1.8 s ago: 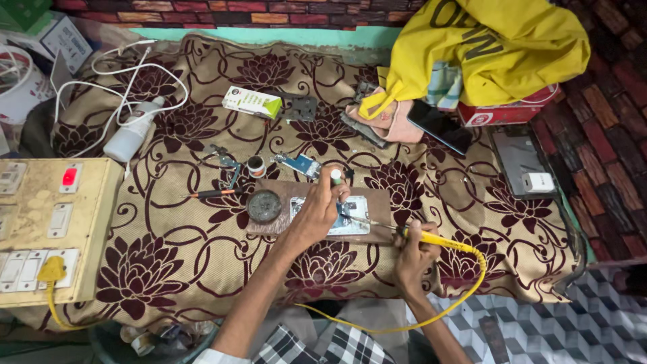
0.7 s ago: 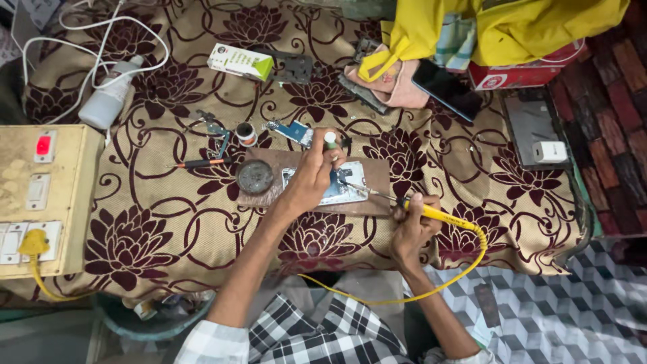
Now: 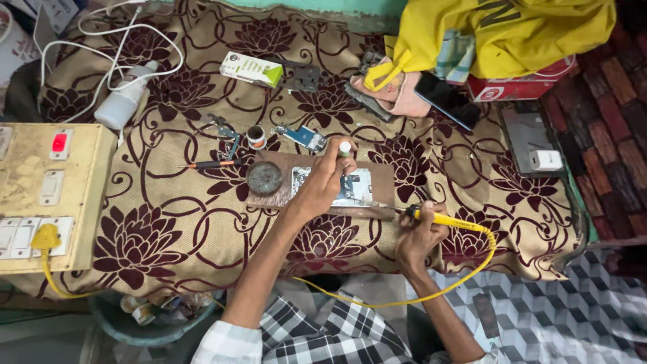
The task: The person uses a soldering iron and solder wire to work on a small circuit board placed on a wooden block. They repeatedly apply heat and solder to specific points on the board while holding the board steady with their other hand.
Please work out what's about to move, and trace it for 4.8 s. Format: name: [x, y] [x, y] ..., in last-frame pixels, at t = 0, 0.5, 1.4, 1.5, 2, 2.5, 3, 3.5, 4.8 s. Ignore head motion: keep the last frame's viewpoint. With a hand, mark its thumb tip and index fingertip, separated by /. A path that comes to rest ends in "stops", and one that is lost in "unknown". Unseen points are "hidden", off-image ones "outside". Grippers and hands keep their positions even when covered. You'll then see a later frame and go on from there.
green screwdriver with white cap: [345, 161] [341, 155] [343, 153] [342, 152] [343, 151] [343, 151] [343, 154] [337, 153] [334, 152]
left hand: [345, 160]/[353, 150] [343, 153]/[350, 146] [345, 149]/[348, 146] [345, 149]/[351, 144] [347, 150]/[349, 145] [345, 149]/[350, 143] [346, 152]/[348, 150] [341, 150]/[343, 145] [336, 147]/[338, 145]

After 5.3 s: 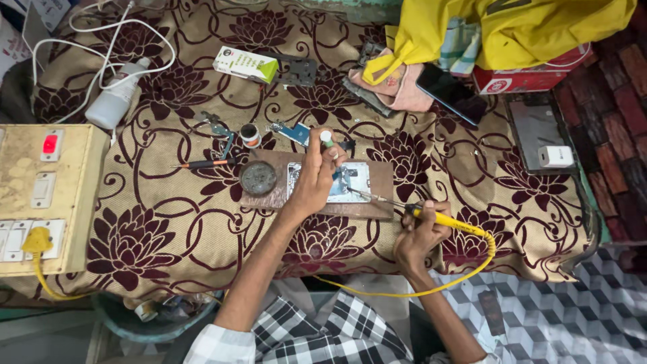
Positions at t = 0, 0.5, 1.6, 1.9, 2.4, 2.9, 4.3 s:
green screwdriver with white cap: [331, 149] [334, 149] [334, 149] [335, 149] [334, 150] [334, 150] [285, 173]
left hand: [332, 145]/[338, 143] [336, 146]/[340, 141] [337, 145]/[342, 139] [335, 145]/[343, 141] [333, 146]/[340, 144] [332, 146]/[340, 143] [283, 172]/[287, 166]
right hand: [431, 202]/[429, 210] [427, 202]/[424, 210] [431, 202]/[427, 209] [421, 198]/[415, 207] [431, 203]/[428, 211] [428, 204]/[423, 212] [418, 210]/[418, 206]

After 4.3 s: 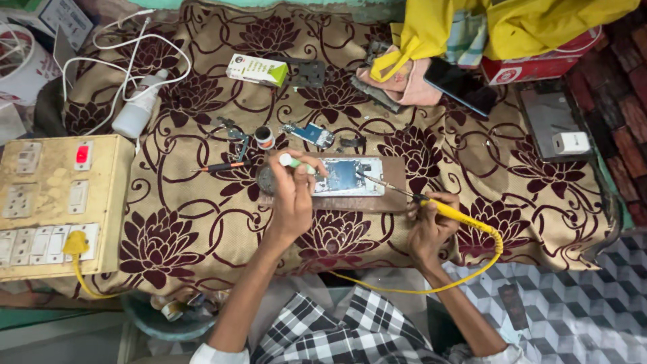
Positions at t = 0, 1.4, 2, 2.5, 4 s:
yellow soldering iron: [429, 204] [403, 199] [383, 164] [375, 153] [413, 195]
green screwdriver with white cap: [302, 167] [295, 177] [310, 186] [294, 175] [298, 178]
left hand: [300, 166]/[304, 160] [297, 176]/[301, 176] [307, 187]/[311, 179] [300, 177]/[301, 173] [298, 183]/[303, 174]
right hand: [433, 201]/[433, 197] [407, 190]/[406, 197] [368, 154]/[369, 154] [362, 147]/[370, 156] [420, 181]/[407, 196]

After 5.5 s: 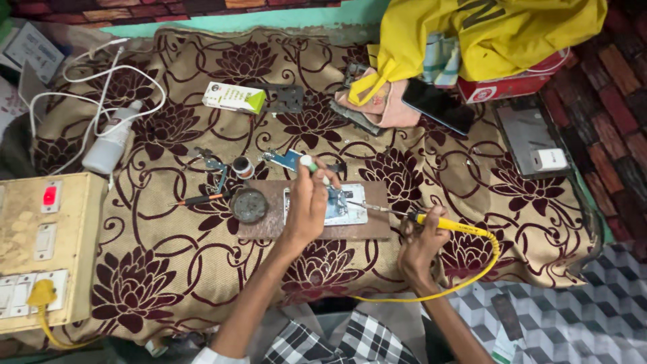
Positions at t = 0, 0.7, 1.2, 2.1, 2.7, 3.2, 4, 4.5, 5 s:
right hand: [440, 208]/[427, 217] [425, 208]/[420, 219] [426, 211]/[426, 224] [425, 210]/[423, 221] [426, 210]/[422, 221] [420, 208]/[419, 221] [424, 209]/[421, 221] [424, 209]/[423, 221] [419, 208]/[419, 221]

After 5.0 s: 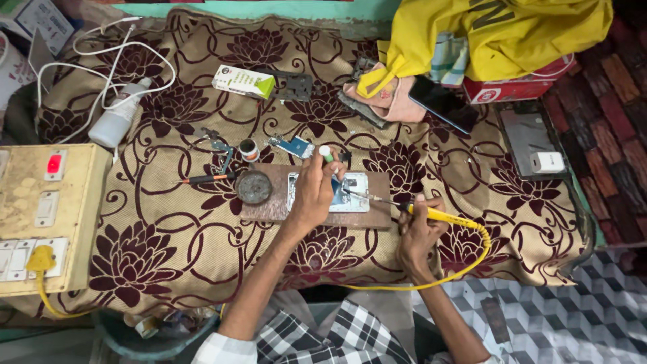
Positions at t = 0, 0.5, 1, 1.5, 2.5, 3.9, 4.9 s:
yellow soldering iron: [417, 210] [420, 211] [420, 213] [421, 212] [418, 210] [419, 210] [436, 209]
left hand: [333, 160]/[338, 163] [332, 161]/[340, 162] [334, 162]/[340, 161] [335, 160]/[339, 161] [331, 159]/[339, 159] [341, 160]/[342, 161] [341, 175]/[353, 174]
right hand: [421, 197]/[420, 211] [425, 197]/[422, 210] [424, 199]/[424, 214] [425, 199]/[425, 209] [424, 197]/[422, 209] [424, 198]/[422, 211] [444, 203]/[438, 205]

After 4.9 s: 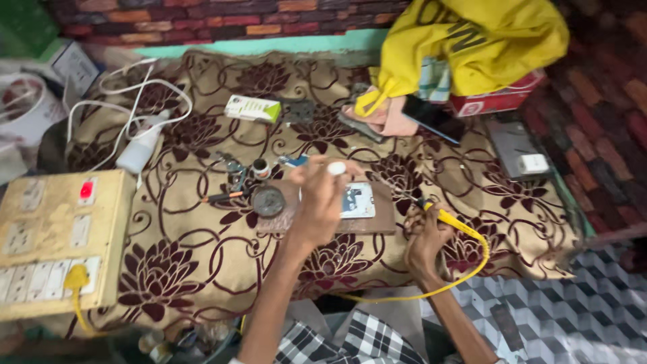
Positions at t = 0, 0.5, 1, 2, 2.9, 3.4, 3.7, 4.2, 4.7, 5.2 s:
yellow soldering iron: [431, 208] [429, 248] [550, 267] [522, 269] [431, 295] [426, 295] [436, 300] [419, 318] [408, 305] [399, 305]
green screwdriver with white cap: [334, 174] [245, 238] [238, 218] [262, 224] [359, 268] [357, 284] [354, 295] [347, 305] [321, 301] [308, 300]
round dark metal tin: [268, 201] [268, 201] [255, 202] [279, 215] [364, 240] [361, 242] [353, 247] [347, 263] [324, 263] [316, 264]
left hand: [343, 176]/[353, 177] [262, 233]/[256, 225] [277, 219]/[225, 203] [297, 223]/[266, 202] [359, 252]/[357, 218] [359, 261]/[347, 233] [356, 265]/[341, 240] [344, 283]/[329, 250] [334, 278]/[305, 251] [329, 273]/[296, 248]
right hand: [437, 202]/[432, 206] [455, 242]/[432, 260] [551, 272]/[562, 263] [563, 276]/[526, 281] [424, 299]/[432, 291] [437, 291]/[428, 286] [440, 292]/[439, 298] [425, 312]/[420, 311] [408, 290]/[405, 297] [402, 298]/[405, 300]

